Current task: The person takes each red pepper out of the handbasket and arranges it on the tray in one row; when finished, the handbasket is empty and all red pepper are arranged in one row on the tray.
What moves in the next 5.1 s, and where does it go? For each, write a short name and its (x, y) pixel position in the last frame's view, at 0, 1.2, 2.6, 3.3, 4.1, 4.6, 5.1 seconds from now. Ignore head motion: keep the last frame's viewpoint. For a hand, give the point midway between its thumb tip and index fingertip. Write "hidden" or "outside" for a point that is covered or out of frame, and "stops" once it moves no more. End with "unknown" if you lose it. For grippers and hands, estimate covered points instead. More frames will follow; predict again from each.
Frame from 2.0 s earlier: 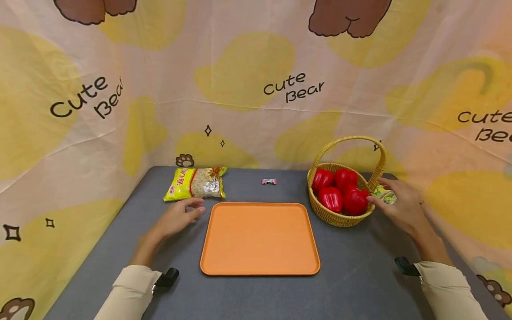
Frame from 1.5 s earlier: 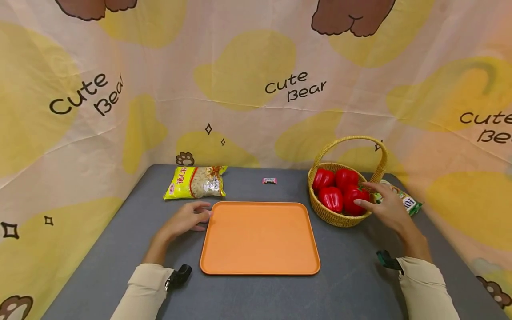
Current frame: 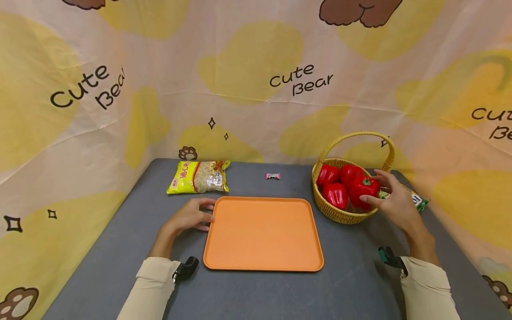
red bell pepper: (364, 193) (311, 196) (245, 206) (230, 205) stops
right hand: (366, 183) (309, 195) (241, 205) (226, 204) (225, 202) (229, 202) (253, 200)

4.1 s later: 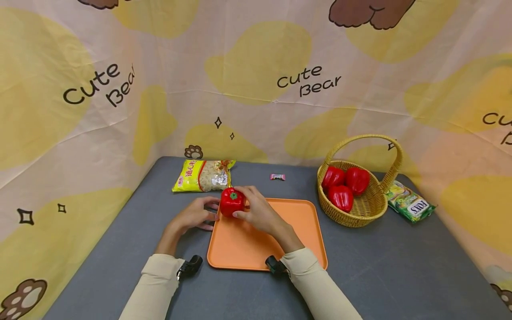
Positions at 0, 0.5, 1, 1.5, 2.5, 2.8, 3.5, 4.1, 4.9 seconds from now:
right hand: (230, 201) (234, 201) (258, 200) (288, 197) (334, 184) (340, 186) (341, 190) stops

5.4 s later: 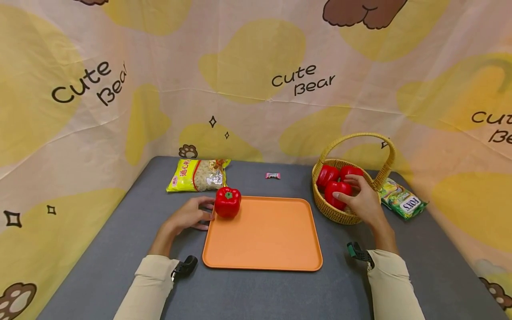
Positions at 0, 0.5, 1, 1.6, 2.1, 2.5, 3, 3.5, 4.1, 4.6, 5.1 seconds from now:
red bell pepper: (338, 194) (338, 193) (337, 192) (342, 188) (334, 187) (320, 190) (300, 196) (281, 203) (264, 202) (259, 203) (257, 203)
right hand: (338, 184) (337, 184) (337, 185) (342, 180) (334, 182) (319, 185) (299, 192) (279, 200) (261, 199) (257, 200) (256, 200)

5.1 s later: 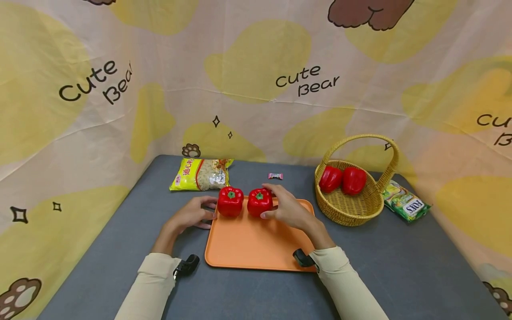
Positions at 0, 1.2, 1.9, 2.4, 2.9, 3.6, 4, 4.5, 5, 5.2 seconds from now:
red bell pepper: (354, 180) (354, 180) (354, 180) (353, 180) (352, 180) (351, 184) (352, 184) (351, 187) (349, 190) (349, 191)
right hand: (258, 200) (304, 194) (345, 175) (350, 169) (348, 171) (351, 177) (352, 179) (352, 185) stops

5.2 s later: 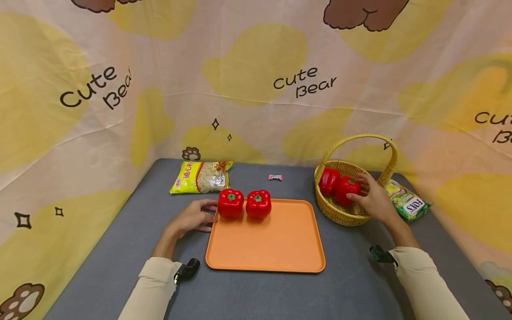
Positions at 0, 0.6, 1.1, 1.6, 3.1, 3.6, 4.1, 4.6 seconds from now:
red bell pepper: (347, 190) (347, 189) (342, 187) (329, 188) (286, 203) stops
right hand: (349, 184) (349, 185) (345, 183) (328, 186) (286, 201) stops

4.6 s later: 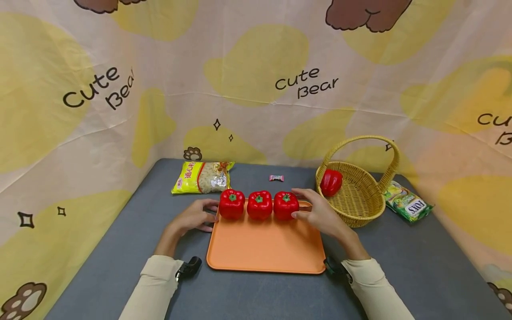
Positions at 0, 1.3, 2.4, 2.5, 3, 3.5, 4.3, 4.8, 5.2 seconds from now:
red bell pepper: (331, 182) (331, 182) (330, 182) (329, 183) (330, 184) (330, 186) (342, 189) (348, 192) (346, 193)
right hand: (288, 203) (328, 180) (336, 171) (336, 172) (333, 176) (333, 179) (345, 181) (350, 184) (349, 186)

